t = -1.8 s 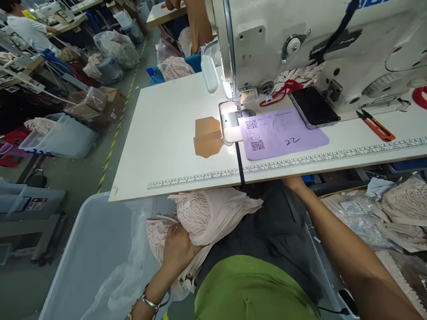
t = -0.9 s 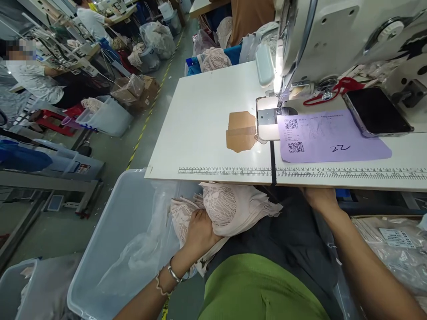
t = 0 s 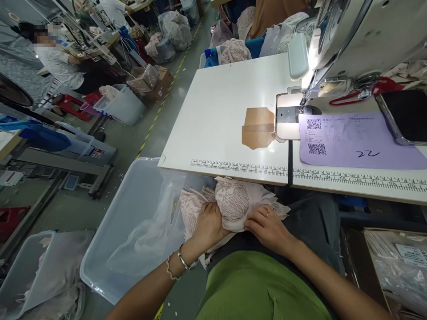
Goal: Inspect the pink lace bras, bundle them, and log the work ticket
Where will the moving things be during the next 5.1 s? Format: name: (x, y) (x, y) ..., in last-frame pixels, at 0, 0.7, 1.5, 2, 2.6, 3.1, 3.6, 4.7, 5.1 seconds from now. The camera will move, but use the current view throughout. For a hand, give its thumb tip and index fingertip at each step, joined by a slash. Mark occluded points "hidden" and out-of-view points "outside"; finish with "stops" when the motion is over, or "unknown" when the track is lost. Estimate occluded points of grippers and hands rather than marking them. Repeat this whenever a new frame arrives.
stack of pink lace bras: (225, 212) (226, 211) (228, 210) (228, 211) (230, 211) (224, 211) (224, 212) (233, 216) (234, 217)
left hand: (234, 224)/(224, 213) (234, 223)/(224, 213) (235, 224)/(224, 214) (237, 225)/(224, 214) (238, 225)/(224, 214) (228, 246)/(221, 206) (222, 233)/(218, 212) (245, 236)/(230, 221) (243, 244)/(238, 223)
right hand: (247, 224)/(245, 226) (278, 202)/(278, 208) (251, 227)/(245, 229) (260, 229)/(255, 230) (311, 195)/(307, 198) (272, 212)/(268, 214) (245, 230)/(242, 235) (303, 223)/(306, 218) (245, 229)/(238, 216)

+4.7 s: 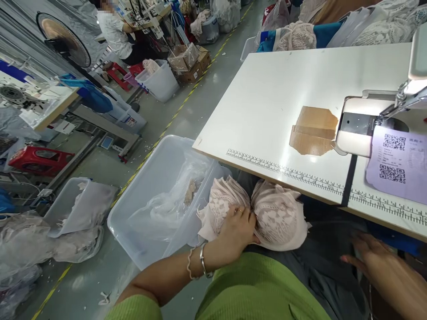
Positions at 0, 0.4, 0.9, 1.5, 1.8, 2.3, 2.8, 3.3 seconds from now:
stack of pink lace bras: (255, 216) (263, 220) (265, 225) (270, 227) (275, 236) (273, 238) (274, 238) (274, 235)
left hand: (264, 240)/(251, 219) (265, 248)/(262, 225) (257, 235)/(254, 219) (266, 246)/(257, 227) (267, 262)/(264, 230) (261, 271)/(274, 247) (261, 269)/(265, 242) (267, 267)/(260, 234)
right hand: (348, 251)/(347, 246) (276, 236)/(268, 220) (281, 236)/(285, 245) (304, 215)/(297, 221) (300, 246)/(312, 257) (297, 233)/(287, 228) (316, 243)/(314, 241) (328, 223)/(331, 230)

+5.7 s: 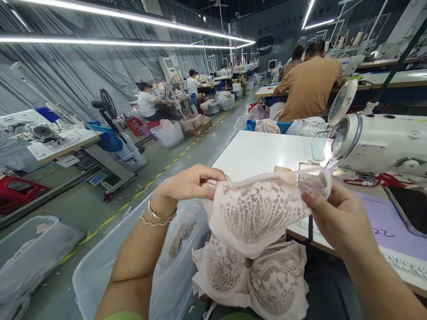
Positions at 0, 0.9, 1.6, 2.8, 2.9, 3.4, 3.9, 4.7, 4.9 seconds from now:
pink lace bra: (257, 212) (232, 228) (233, 209) (233, 207) (233, 206) (235, 205) (235, 205) (233, 207) (225, 206)
left hand: (225, 199)/(225, 195) (214, 210)/(210, 212) (222, 194)/(220, 193) (223, 191)/(220, 190) (223, 190)/(220, 190) (226, 189)/(220, 190) (225, 189)/(221, 190) (224, 190)/(220, 191) (222, 198)/(208, 201)

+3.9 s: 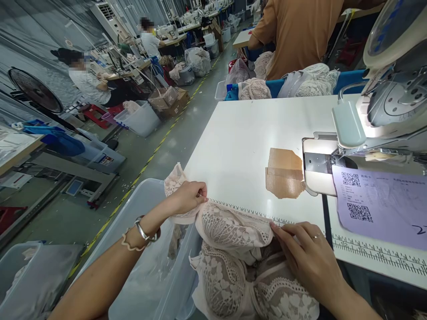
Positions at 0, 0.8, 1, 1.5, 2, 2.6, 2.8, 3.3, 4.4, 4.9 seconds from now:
stack of pink lace bras: (250, 286) (250, 286) (250, 286) (250, 286) (260, 252) (264, 267) (262, 269) (267, 283) (270, 297) (275, 295)
pink lace bra: (223, 222) (222, 226) (207, 238) outside (273, 302) (274, 297) (275, 302) hidden hidden hidden
left hand: (208, 198)/(202, 199) (207, 200)/(202, 201) (199, 229)/(180, 233) unknown
right hand: (284, 234)/(273, 223) (284, 234)/(272, 225) (281, 240)/(274, 225) outside/(235, 293) unknown

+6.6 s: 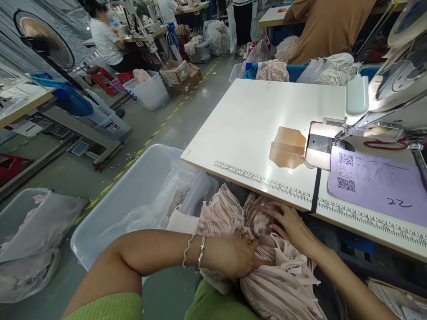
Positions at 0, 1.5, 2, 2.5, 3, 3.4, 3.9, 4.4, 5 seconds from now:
stack of pink lace bras: (257, 249) hidden (224, 220) (241, 229) stops
pink lace bra: hidden (271, 210) (263, 215) (253, 221) (218, 192) (227, 181) (226, 178) stops
right hand: (269, 220)/(263, 211) (297, 198)/(303, 215) unknown

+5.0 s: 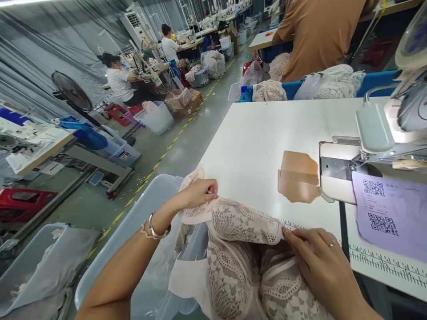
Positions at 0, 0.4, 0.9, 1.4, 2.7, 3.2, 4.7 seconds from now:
stack of pink lace bras: (257, 280) (257, 280) (257, 280) (257, 280) (257, 280) (257, 280) (251, 261)
pink lace bra: (234, 218) (233, 215) (233, 216) (233, 216) (234, 219) (234, 217) outside
left hand: (217, 196)/(213, 196) (219, 196)/(213, 195) (218, 196)/(213, 195) (219, 196)/(213, 195) (217, 197)/(213, 196) (220, 197)/(213, 196) outside

